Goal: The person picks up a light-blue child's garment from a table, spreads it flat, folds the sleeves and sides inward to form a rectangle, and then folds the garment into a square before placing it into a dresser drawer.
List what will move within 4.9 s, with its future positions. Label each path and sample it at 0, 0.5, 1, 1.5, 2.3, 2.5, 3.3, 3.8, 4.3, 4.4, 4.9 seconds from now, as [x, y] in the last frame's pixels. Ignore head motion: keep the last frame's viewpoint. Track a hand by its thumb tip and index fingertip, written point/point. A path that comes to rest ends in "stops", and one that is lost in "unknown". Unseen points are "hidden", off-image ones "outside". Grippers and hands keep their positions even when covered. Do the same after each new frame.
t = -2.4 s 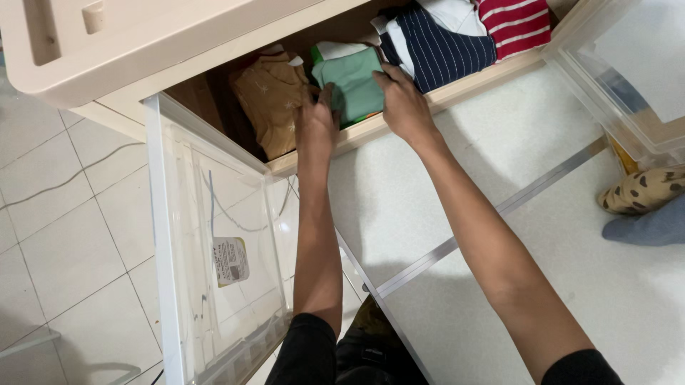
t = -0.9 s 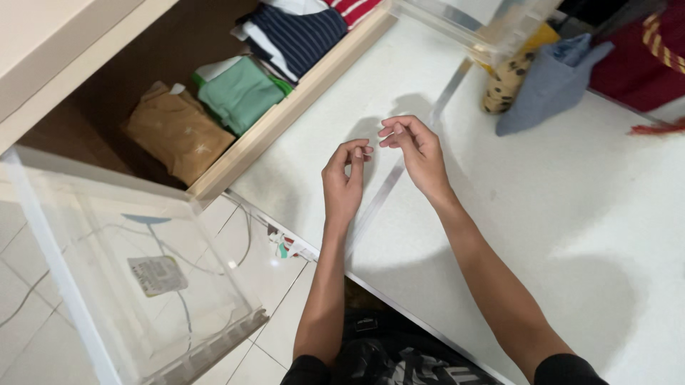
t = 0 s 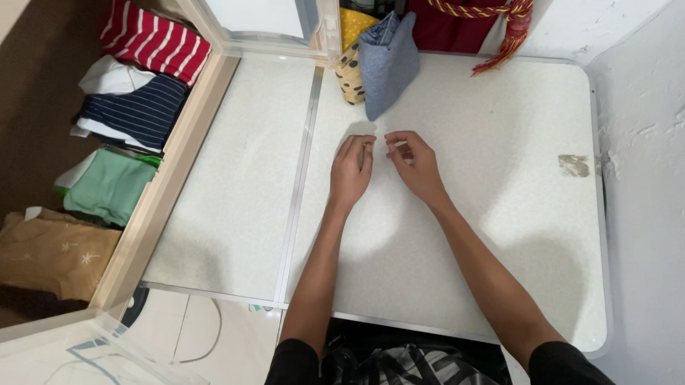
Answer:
light-blue child's shirt: [387, 62] [399, 53] [415, 60] [432, 93] [389, 150] [400, 175] [387, 189] [396, 194] [397, 200] stops
left hand: [368, 147]/[373, 139] [379, 90]/[370, 59] [399, 97]/[397, 66] [416, 130]/[419, 102] [347, 167]/[346, 148] [363, 185]/[365, 171] [371, 211]/[362, 211] [323, 202]/[325, 204] [343, 213]/[350, 205] [373, 223]/[379, 213] [365, 215]/[356, 198]
right hand: [389, 146]/[388, 138] [392, 82]/[410, 40] [412, 84]/[424, 67] [443, 110]/[450, 102] [410, 186]/[407, 178] [397, 213]/[392, 193] [419, 218]/[414, 196] [458, 209]/[455, 201] [436, 203]/[437, 196] [415, 204]/[415, 193] [414, 196]/[416, 188]

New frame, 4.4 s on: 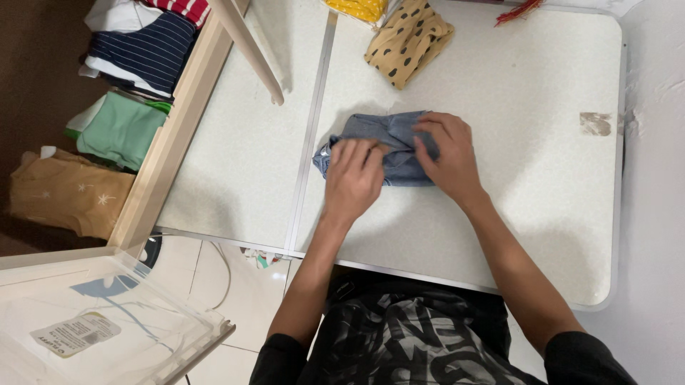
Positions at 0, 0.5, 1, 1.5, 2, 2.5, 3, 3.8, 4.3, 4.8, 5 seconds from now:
light-blue child's shirt: [391, 149] [392, 150] [412, 150] [414, 155] [412, 158] [407, 157] [407, 157] [410, 166] [405, 165] [420, 157] [412, 157]
left hand: [376, 158]/[381, 147] [366, 157]/[357, 138] [346, 144]/[342, 141] [313, 134]/[313, 114] [376, 173]/[364, 143] [340, 152]/[340, 141] [339, 159]/[338, 153] [347, 124]/[346, 107] [429, 165]/[425, 138] [424, 162]/[422, 137] [418, 158]/[417, 133]
right hand: [418, 142]/[418, 129] [416, 136]/[419, 128] [499, 116]/[510, 106] [493, 122]/[502, 118] [464, 146]/[466, 130] [460, 147]/[467, 138] [489, 154]/[491, 151] [458, 146]/[482, 90] [457, 174]/[469, 130] [532, 99]/[531, 104] [530, 106]/[535, 96]

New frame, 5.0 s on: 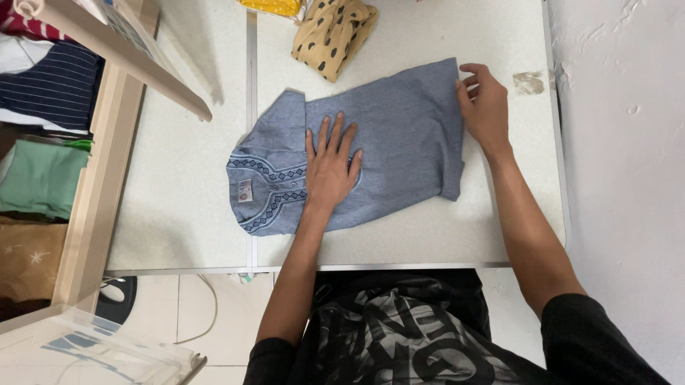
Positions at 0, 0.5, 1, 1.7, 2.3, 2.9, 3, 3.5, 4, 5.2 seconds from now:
light-blue child's shirt: [353, 152] [337, 150] [339, 144] [337, 124] [332, 128] [332, 120] [330, 119] [330, 119] [329, 119] [336, 130]
left hand: [359, 152]/[353, 126] [349, 160]/[341, 135] [339, 169]/[328, 140] [338, 145]/[327, 117] [329, 146]/[323, 120] [319, 179]/[322, 163] [322, 185]/[323, 171] [301, 176]/[292, 159] [282, 155]/[280, 154] [318, 185]/[330, 159]
right hand: [457, 81]/[461, 69] [371, 159]/[372, 139] [369, 146]/[375, 111] [368, 122]/[373, 88] [349, 197]/[342, 176] [345, 148]/[346, 143] [344, 138]/[345, 134] [338, 132]/[345, 125] [350, 153]/[348, 144] [418, 161]/[411, 137]

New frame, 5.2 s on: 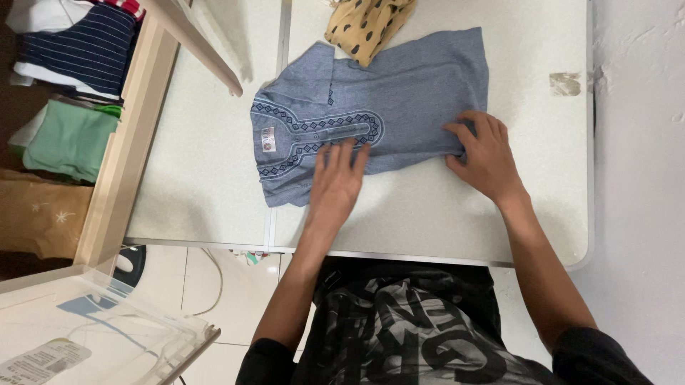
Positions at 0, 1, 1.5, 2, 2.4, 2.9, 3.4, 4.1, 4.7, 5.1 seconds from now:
light-blue child's shirt: [372, 115] [377, 108] [375, 108] [379, 110] [385, 122] [383, 121] [385, 124] [386, 128] stops
left hand: [348, 170]/[363, 144] [394, 131]/[390, 133] [392, 134]/[390, 138] [398, 150]/[395, 155] [400, 178]/[391, 185] [361, 146]/[352, 116] [361, 147]/[354, 115] [289, 161]/[288, 161] [279, 161]/[279, 158] [306, 186]/[288, 152]
right hand: [450, 155]/[447, 130] [483, 132]/[486, 116] [409, 156]/[427, 141] [473, 143]/[468, 134] [471, 145]/[471, 144] [403, 112]/[407, 78] [412, 111]/[422, 78] [331, 199]/[326, 189] [312, 202]/[310, 196] [330, 154]/[327, 155]

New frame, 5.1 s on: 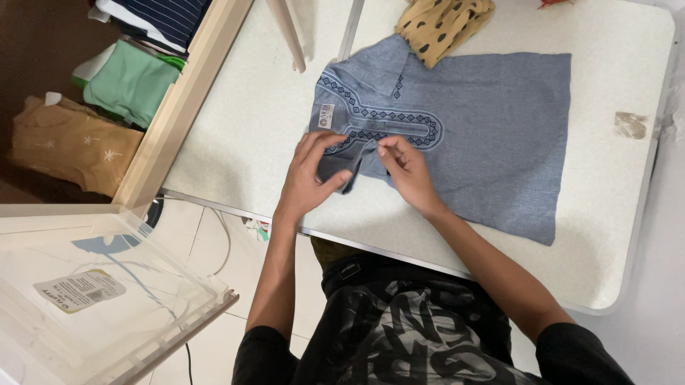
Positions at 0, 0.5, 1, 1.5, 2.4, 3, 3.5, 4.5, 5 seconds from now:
light-blue child's shirt: [441, 137] [441, 138] [439, 135] [440, 142] [437, 151] [438, 148] [437, 150] [444, 137] [446, 132]
left hand: [356, 177]/[345, 140] [336, 155]/[351, 161] [395, 128]/[392, 103] [396, 140]/[393, 108] [368, 118]/[364, 93] [370, 118]/[364, 92] [378, 105]/[369, 74] [383, 92]/[373, 59] [414, 133]/[414, 106]
right hand: [380, 150]/[376, 150] [377, 178]/[369, 176] [439, 120]/[453, 92] [462, 127]/[482, 96] [395, 96]/[393, 82] [389, 69]/[389, 45] [416, 111]/[426, 78] [491, 88]/[515, 56] [426, 127]/[441, 95]

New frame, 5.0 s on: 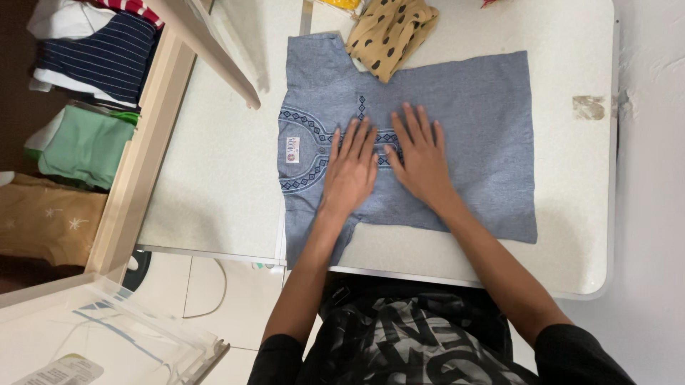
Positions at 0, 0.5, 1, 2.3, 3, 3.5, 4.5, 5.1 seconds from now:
light-blue child's shirt: [407, 150] [405, 148] [403, 149] [400, 156] [399, 157] [403, 153] [411, 163] [419, 143]
left hand: [376, 156]/[372, 130] [382, 164]/[376, 133] [380, 165]/[375, 134] [338, 177]/[342, 150] [347, 203]/[336, 176] [337, 203]/[340, 189] [348, 216]/[342, 207] [324, 127]/[337, 118]
right hand: [387, 148]/[396, 115] [414, 154]/[424, 121] [466, 145]/[486, 118] [354, 223]/[341, 206] [348, 207]/[344, 197] [391, 225]/[382, 202] [531, 197]/[524, 187] [519, 108]/[511, 99]

